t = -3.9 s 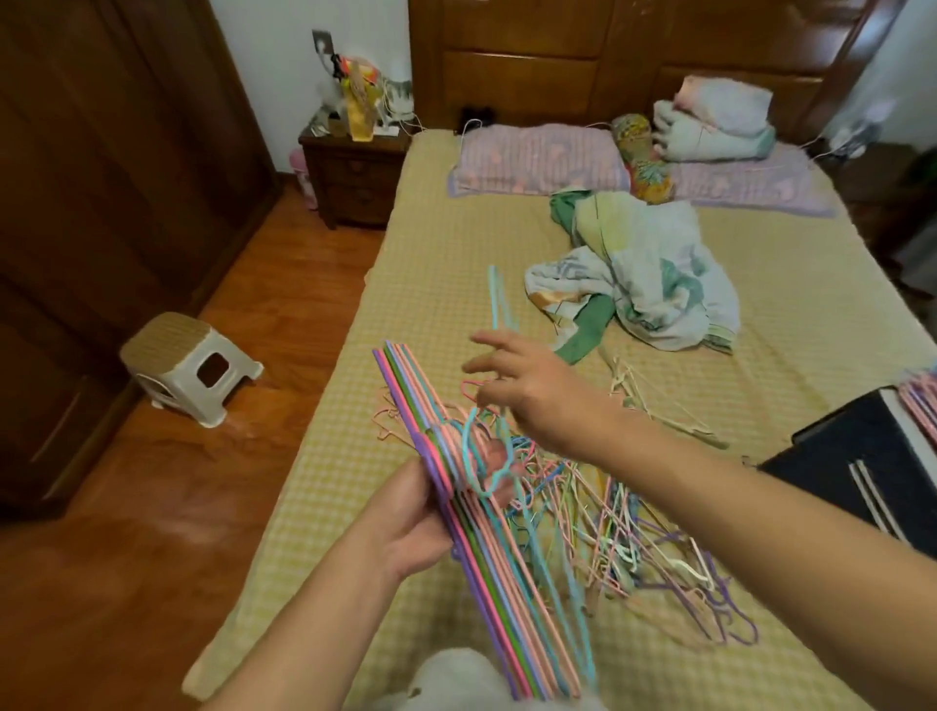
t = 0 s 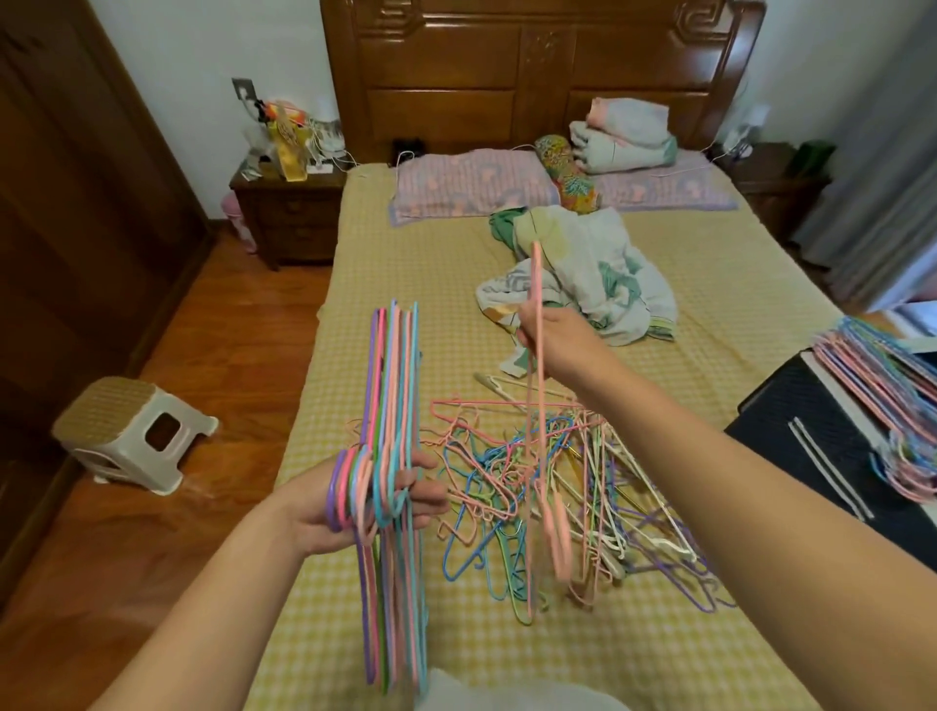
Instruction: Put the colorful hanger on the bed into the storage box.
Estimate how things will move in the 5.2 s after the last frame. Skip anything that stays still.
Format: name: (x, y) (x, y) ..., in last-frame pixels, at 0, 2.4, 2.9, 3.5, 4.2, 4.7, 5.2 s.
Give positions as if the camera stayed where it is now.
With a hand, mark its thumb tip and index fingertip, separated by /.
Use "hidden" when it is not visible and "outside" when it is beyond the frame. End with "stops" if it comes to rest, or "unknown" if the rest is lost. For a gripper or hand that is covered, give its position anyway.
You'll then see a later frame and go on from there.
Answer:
bundle of colorful hangers: (388, 498) hidden hidden (321, 550) (335, 523) (368, 520) (402, 498)
light pink hanger: hidden hidden (424, 521) (489, 408) (428, 505) (428, 497) hidden

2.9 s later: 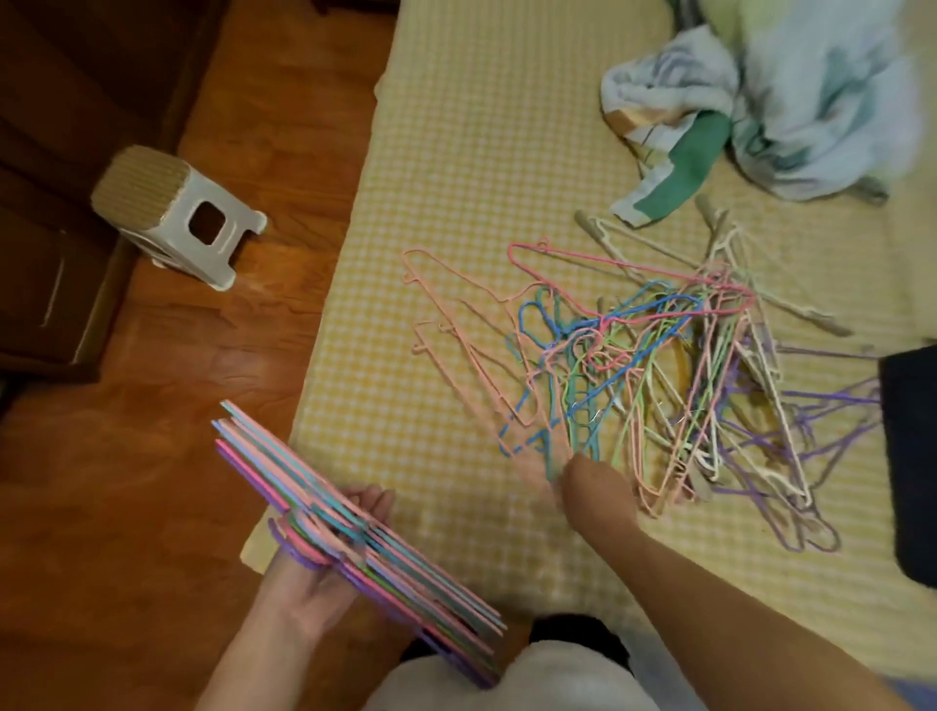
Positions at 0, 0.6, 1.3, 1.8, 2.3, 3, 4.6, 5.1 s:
bundle of colorful hangers: hidden (364, 486) (384, 524) (450, 590) (505, 500) outside hidden outside
light pink hanger: (490, 403) (670, 327) (562, 541) (546, 486) hidden hidden hidden hidden
right hand: (573, 481)/(578, 471) (790, 355)/(770, 382) (919, 15)/(876, 142) (675, 121)/(662, 170) (573, 532)/(575, 410) outside unknown

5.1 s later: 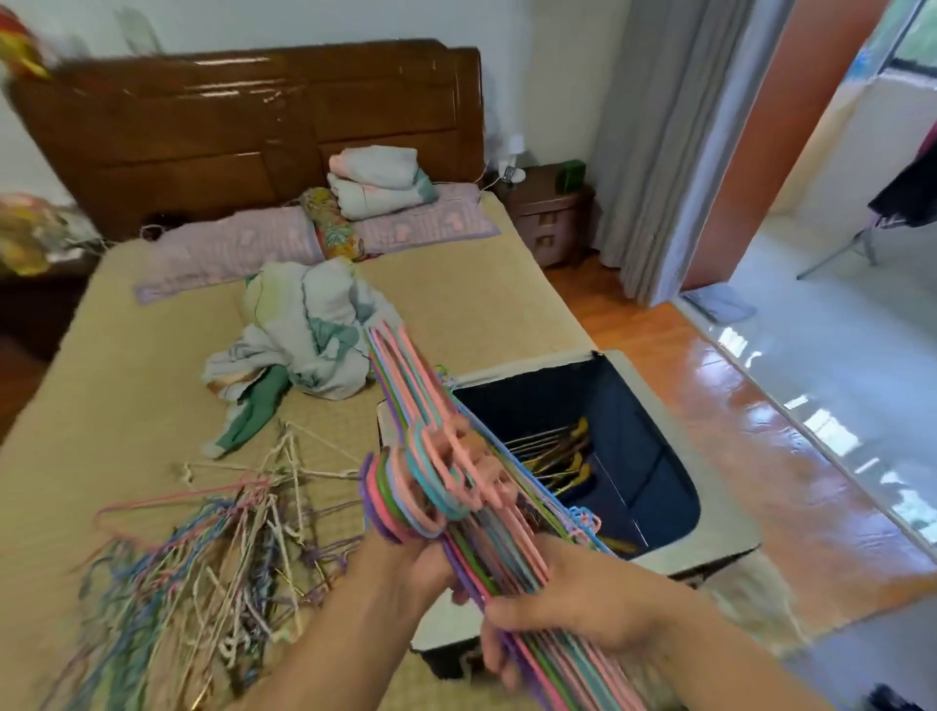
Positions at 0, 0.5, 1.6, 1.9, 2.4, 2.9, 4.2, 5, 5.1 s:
bundle of colorful hangers: (483, 520) (488, 450) (459, 457) (464, 455) (469, 422) stops
right hand: (478, 615)/(465, 592) (536, 539)/(548, 528) (520, 488)/(492, 458) (475, 473)/(430, 445) outside outside outside outside outside/(25, 702)

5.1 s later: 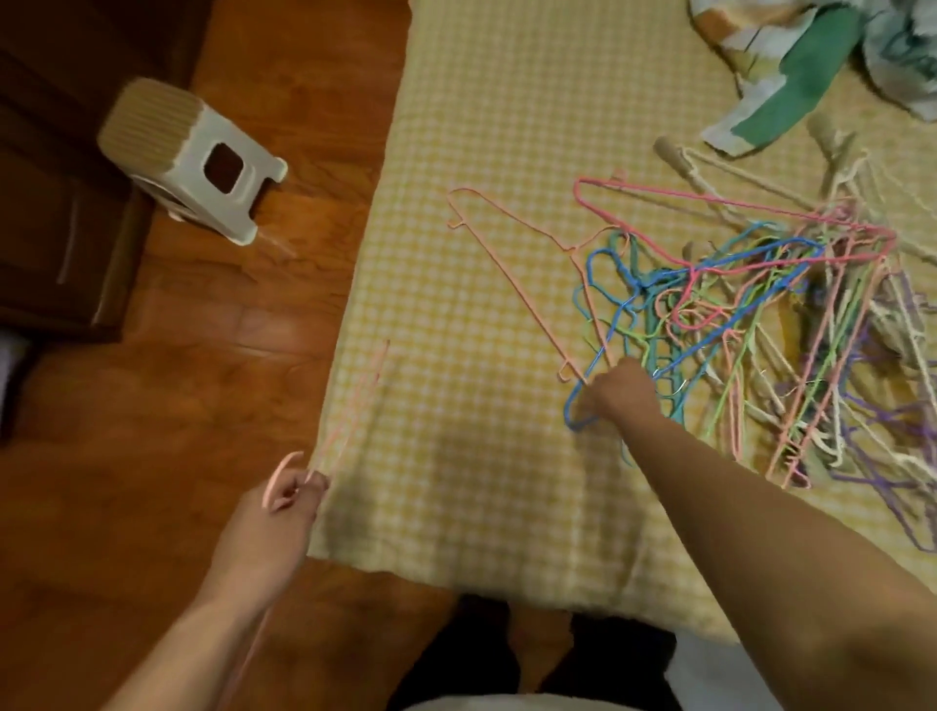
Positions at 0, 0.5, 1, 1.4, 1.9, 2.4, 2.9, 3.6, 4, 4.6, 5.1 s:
light pink hanger: (310, 491) (314, 472) (364, 392) (426, 412) (364, 354) (419, 528) (417, 533) (348, 549) (348, 467) (451, 400) (551, 496)
light pink hanger: (539, 279) (518, 327) (615, 426) (627, 504) (565, 472) (461, 506) (429, 526) (356, 553) (355, 469) (458, 400) (544, 477)
dark blue hanger: (681, 308) (681, 308) (681, 308) (681, 308) (681, 308) (681, 308) (681, 308) (678, 336) (785, 442) outside (593, 501)
left hand: (323, 469)/(342, 491) (324, 451)/(340, 480) (365, 366)/(394, 369) (418, 404)/(450, 401) (349, 326)/(374, 295) (488, 599)/(524, 551) (464, 601)/(491, 591) (375, 530)/(381, 546) (364, 464)/(372, 480) (538, 361)/(545, 382) (793, 608)/(836, 456)
right hand: (585, 402)/(604, 393) (585, 409)/(577, 418) (800, 511)/(772, 520) (811, 631)/(780, 632) (881, 491)/(856, 518) (825, 375)/(780, 378) (770, 424)/(760, 405) (613, 359)/(635, 352) (861, 381)/(818, 409) outside (869, 433)/(794, 420)

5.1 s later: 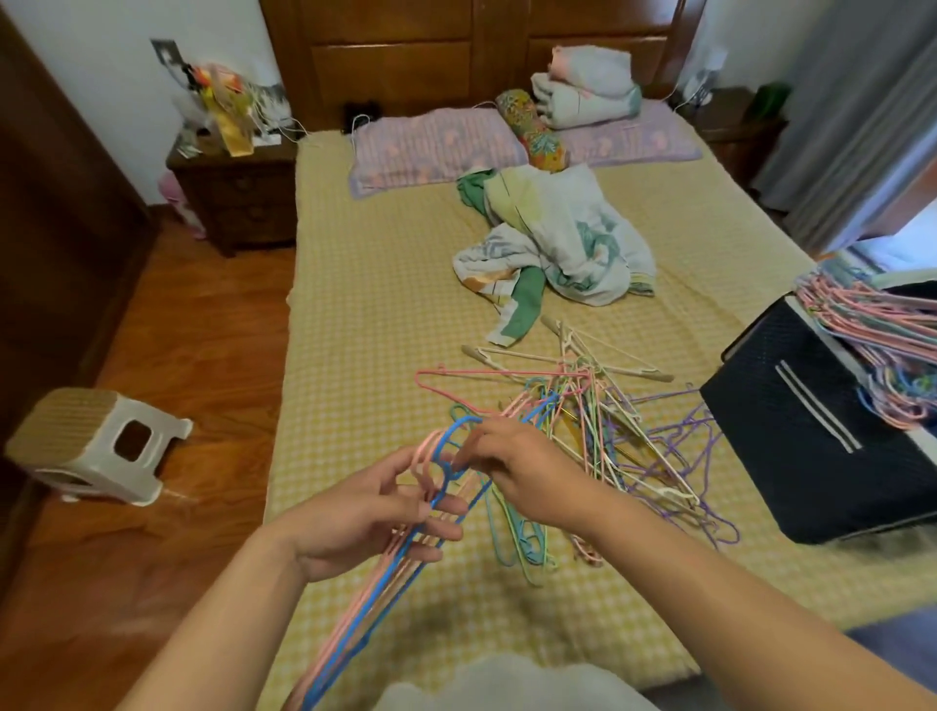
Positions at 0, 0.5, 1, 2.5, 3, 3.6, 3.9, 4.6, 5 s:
light pink hanger: (398, 550) (445, 558) (420, 645) (396, 585) (411, 605) (400, 573) (391, 527) (409, 534) (463, 528)
light pink hanger: (406, 554) (451, 563) (426, 647) (403, 589) (421, 608) (410, 576) (403, 530) (419, 537) (472, 530)
dark blue hanger: (417, 542) (455, 564) (432, 632) (413, 584) (430, 594) (421, 569) (419, 521) (433, 528) (491, 521)
lime green hanger: (520, 528) (520, 528) (537, 480) (594, 521) (598, 503) (599, 504) (601, 513) (481, 480) (452, 534)
left hand: (437, 514)/(454, 469) (483, 556)/(475, 553) (446, 634)/(448, 634) (424, 579)/(419, 577) (435, 597)/(433, 597) (427, 539)/(423, 544) (422, 525)/(404, 516) (424, 519)/(423, 500) (480, 507)/(478, 471)
right hand: (482, 461)/(455, 465) (581, 561)/(572, 555) (554, 526)/(550, 534) (668, 538)/(657, 528) (669, 505)/(663, 493) (636, 463)/(622, 472) (599, 442)/(606, 446) (554, 357)/(550, 353) (510, 405)/(510, 401)

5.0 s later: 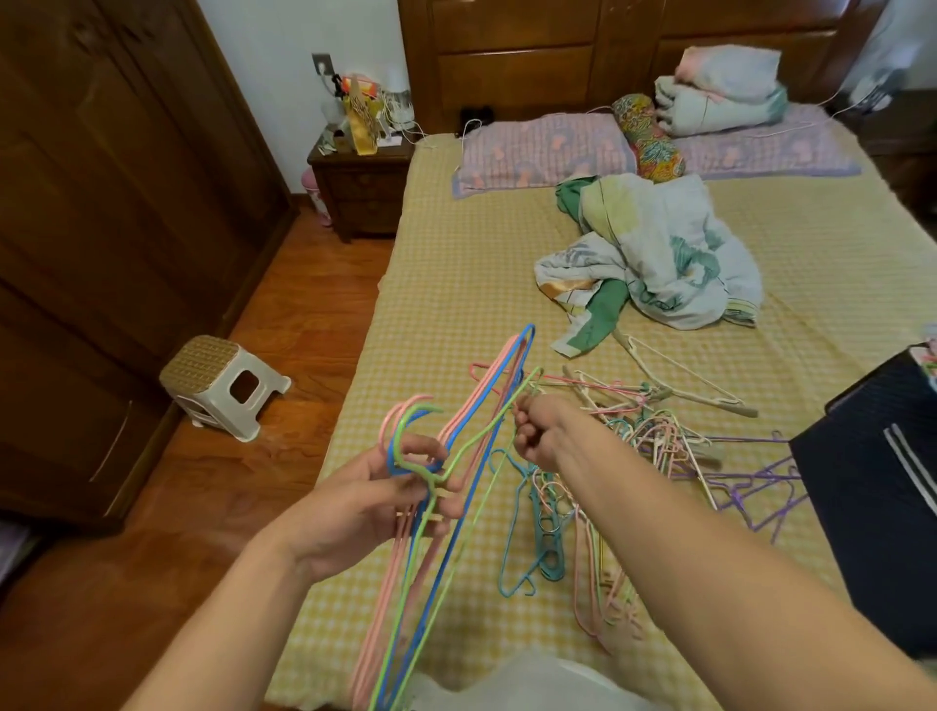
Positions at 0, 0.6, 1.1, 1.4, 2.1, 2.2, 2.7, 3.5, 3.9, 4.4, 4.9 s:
light pink hanger: (417, 506) (441, 551) (423, 541) (412, 550) (374, 536) (376, 532) (416, 536) (430, 580) (385, 636) (352, 651) (324, 587)
light pink hanger: (425, 510) (447, 554) (428, 542) (417, 552) (380, 539) (381, 536) (423, 540) (435, 583) (390, 638) (357, 653) (329, 591)
dark blue hanger: (442, 506) (455, 557) (433, 540) (423, 548) (393, 541) (392, 537) (431, 541) (443, 586) (399, 640) (367, 651) (338, 598)
lime green hanger: (447, 520) (461, 559) (439, 543) (427, 552) (395, 543) (397, 540) (439, 545) (450, 588) (405, 642) (373, 653) (346, 603)
hot pink hanger: (564, 388) (564, 388) (564, 388) (536, 329) (573, 329) (564, 351) (469, 530) (476, 570) (405, 650) (385, 646) (308, 662)
light blue hanger: (524, 525) (524, 525) (524, 525) (524, 525) (524, 525) (524, 525) (524, 525) (524, 525) (541, 503) (540, 508) (591, 586)
white hanger with gray shoulders: (583, 399) (583, 399) (583, 399) (583, 399) (583, 399) (583, 399) (583, 399) (583, 399) (583, 399) (583, 399) (529, 442)
left hand: (435, 491)/(447, 459) (468, 550)/(468, 538) (445, 544)/(439, 543) (435, 562)/(427, 563) (397, 537)/(394, 525) (400, 527)/(397, 513) (461, 514)/(462, 480) (463, 580)/(457, 569) (414, 637)/(409, 636) (382, 650)/(375, 651) (348, 595)/(350, 580)
right hand: (523, 410)/(518, 405) (589, 489)/(587, 493) (554, 423)/(546, 415) (552, 412)/(546, 411) (559, 381)/(541, 361) (554, 385)/(536, 363) (465, 460)/(457, 434) (499, 545)/(496, 548) (540, 548)/(535, 542) (553, 533)/(547, 515) (580, 604)/(570, 566)

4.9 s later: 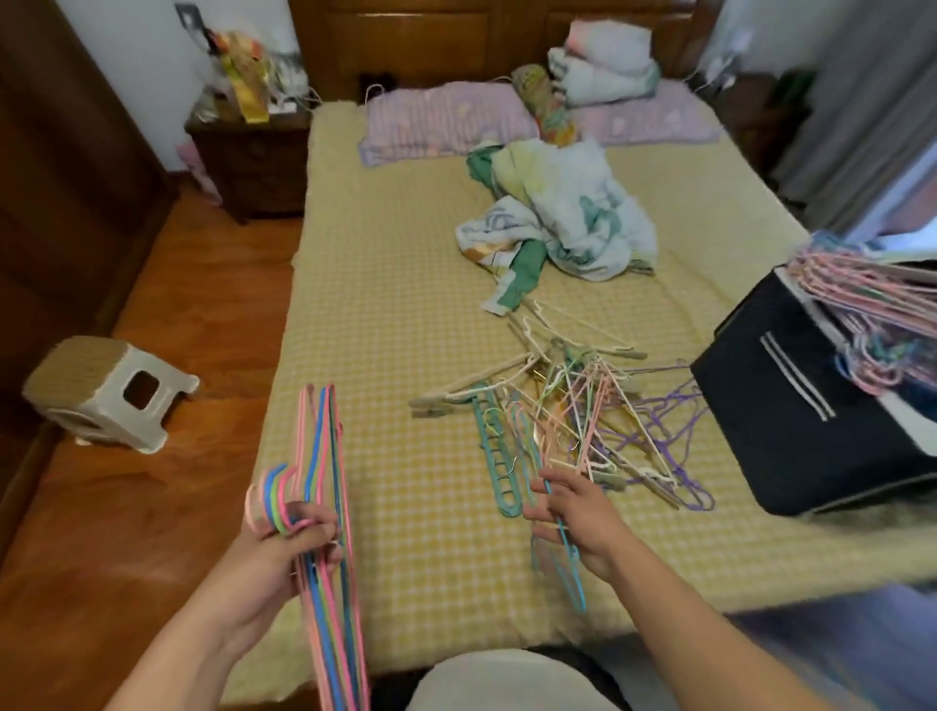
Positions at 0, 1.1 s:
light pink hanger: (307, 535) (250, 532)
light pink hanger: (313, 538) (256, 535)
dark blue hanger: (325, 542) (267, 544)
lime green hanger: (334, 545) (275, 545)
hot pink hanger: (344, 545) (274, 550)
light blue hanger: (553, 506) (530, 504)
white hanger with gray shoulders: (480, 388) (424, 428)
left hand: (335, 537)/(334, 524) (283, 516)/(285, 503)
right hand: (553, 512)/(539, 482) (570, 463)/(555, 470)

